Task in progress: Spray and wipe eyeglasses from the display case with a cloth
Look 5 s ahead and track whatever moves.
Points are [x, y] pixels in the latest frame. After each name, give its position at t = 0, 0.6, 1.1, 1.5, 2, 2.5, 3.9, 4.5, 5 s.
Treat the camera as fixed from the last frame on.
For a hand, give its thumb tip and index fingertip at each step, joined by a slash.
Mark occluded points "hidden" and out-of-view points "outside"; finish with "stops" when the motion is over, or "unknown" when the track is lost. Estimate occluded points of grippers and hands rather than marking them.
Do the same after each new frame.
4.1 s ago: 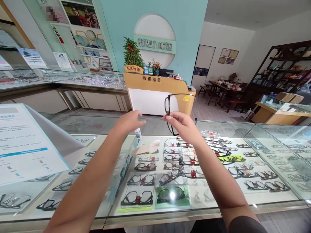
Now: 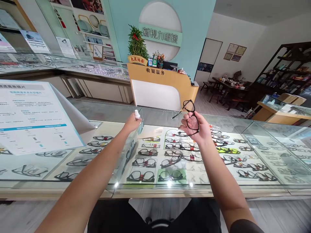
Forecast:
black-framed eyeglasses with yellow tag: [191, 116] [193, 117] [190, 118] [188, 119] [181, 120] [176, 122] [171, 128] [169, 129] [168, 128]
beige cleaning cloth: [151, 132] [151, 132] [151, 132] [155, 129] [163, 125] [165, 128] [165, 128] [165, 125] [162, 127]
left hand: [141, 119]/[139, 118] [142, 113]/[142, 108] [159, 134]/[156, 132] [161, 124]/[157, 127] [164, 118]/[162, 120] [167, 122]/[165, 123] [167, 121]/[167, 123] [168, 125]/[167, 125] [168, 125]/[164, 126]
right hand: [192, 111]/[191, 115] [194, 114]/[194, 116] [191, 114]/[191, 117] [189, 115]/[188, 119] [183, 118]/[177, 123] [176, 121]/[171, 126] [169, 127]/[165, 134] [167, 128]/[164, 135] [165, 129]/[162, 138]

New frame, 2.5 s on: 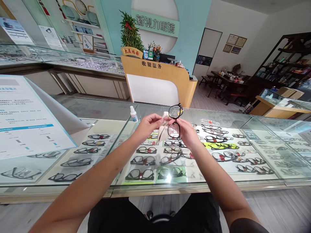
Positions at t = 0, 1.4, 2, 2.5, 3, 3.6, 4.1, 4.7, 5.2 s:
black-framed eyeglasses with yellow tag: [175, 120] [169, 126] [168, 127] [166, 127] [177, 98] [173, 98] stops
beige cleaning cloth: [163, 127] [163, 127] [164, 123] [160, 126] [168, 95] [167, 96] [162, 99] [162, 100] [166, 97]
left hand: [166, 120]/[163, 121] [165, 119]/[165, 121] [167, 123]/[165, 123] [167, 124]/[163, 124] [172, 95]/[171, 87] [172, 93]/[170, 88] [165, 79]/[163, 91] [169, 84]/[164, 94] [172, 94]/[168, 92]
right hand: [176, 119]/[170, 125] [168, 125]/[163, 133] [166, 126]/[163, 133] [163, 129]/[160, 137] [175, 93]/[169, 109] [173, 95]/[164, 108] [168, 96]/[161, 109] [168, 94]/[161, 110] [170, 92]/[165, 107]

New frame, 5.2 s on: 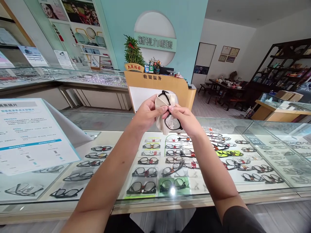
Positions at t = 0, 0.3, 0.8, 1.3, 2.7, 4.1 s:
black-framed eyeglasses with yellow tag: [170, 111] [169, 113] [184, 100] [178, 102] [185, 99] [177, 101]
beige cleaning cloth: [164, 111] [161, 115] [159, 114] [163, 123] [166, 113] [172, 118]
left hand: [170, 108]/[167, 105] [160, 93]/[162, 108] [162, 100]/[165, 102] [175, 110]/[169, 109] [168, 103]/[167, 101] [184, 115]/[178, 111]
right hand: [168, 106]/[164, 119] [164, 109]/[160, 122] [177, 101]/[179, 108] [167, 107]/[172, 109] [189, 93]/[178, 100] [179, 99]/[168, 100]

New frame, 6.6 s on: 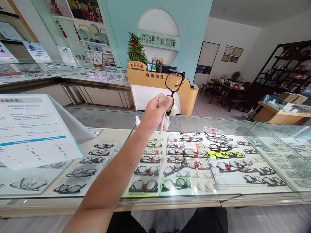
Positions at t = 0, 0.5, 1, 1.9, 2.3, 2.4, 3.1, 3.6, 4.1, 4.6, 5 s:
black-framed eyeglasses with yellow tag: [173, 93] [175, 94] [181, 93] [182, 97] [183, 98] [183, 98] [186, 98] [183, 98] [194, 96] [186, 102] [186, 104]
beige cleaning cloth: [166, 111] [169, 112] [172, 116] [174, 117] [178, 118] [179, 118] [183, 118] [181, 120] [157, 120] [158, 134] [158, 134]
left hand: [175, 96]/[169, 105] [178, 98]/[170, 106] [185, 105]/[178, 109] [183, 104]/[182, 109] [184, 113]/[180, 116] [185, 117]/[182, 115] [191, 113]/[185, 111] [178, 98]/[181, 105] [169, 115]/[159, 122] [162, 115]/[160, 111] [184, 115]/[174, 82]

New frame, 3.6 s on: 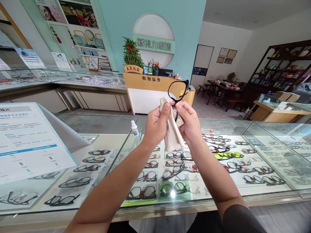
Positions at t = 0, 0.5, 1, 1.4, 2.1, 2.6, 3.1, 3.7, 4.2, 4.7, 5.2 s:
black-framed eyeglasses with yellow tag: [177, 102] [187, 100] [180, 106] [180, 109] [168, 94] [171, 92] [172, 95] [172, 96] [171, 96] [170, 94] [168, 93]
beige cleaning cloth: [172, 127] [151, 126] [153, 140] stops
left hand: [171, 103]/[175, 110] [165, 120]/[154, 127] [158, 119]/[155, 116] [178, 119]/[167, 87] [161, 100]/[145, 82] [162, 101]/[148, 85] [164, 102]/[151, 87] [166, 104]/[152, 87] [165, 102]/[150, 86] [159, 100]/[149, 85] [155, 100]/[148, 85]
right hand: [175, 104]/[174, 108] [190, 98]/[188, 102] [183, 106]/[183, 112] [183, 109]/[182, 116] [180, 106]/[188, 92] [186, 102]/[192, 89] [186, 103]/[190, 94] [183, 105]/[188, 97] [183, 104]/[187, 99] [181, 103]/[190, 95] [180, 105]/[188, 95]

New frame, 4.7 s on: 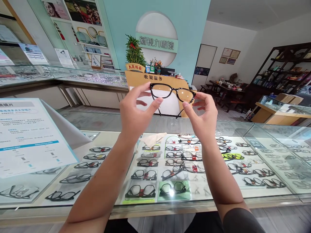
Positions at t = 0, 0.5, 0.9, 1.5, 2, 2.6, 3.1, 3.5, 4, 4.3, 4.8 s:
black-framed eyeglasses with yellow tag: [173, 93] [171, 92] [171, 93] [174, 95] [166, 90] [171, 98] [175, 99] [175, 101] [175, 102] [176, 108] [175, 111]
left hand: [161, 99]/[152, 84] [157, 99]/[150, 84] [159, 99]/[150, 85] [169, 105]/[155, 86] [156, 100]/[145, 80] [168, 107]/[149, 90] [171, 108]/[152, 89] [170, 107]/[156, 92] [170, 107]/[158, 91] [171, 113]/[167, 92] [172, 117]/[165, 89]
right hand: [183, 103]/[193, 95] [183, 105]/[191, 95] [184, 104]/[191, 96] [187, 104]/[189, 97] [183, 106]/[188, 91] [192, 100]/[190, 95] [198, 98]/[197, 99] [198, 100]/[197, 102] [198, 102]/[197, 101] [182, 108]/[181, 110] [178, 112]/[178, 117]

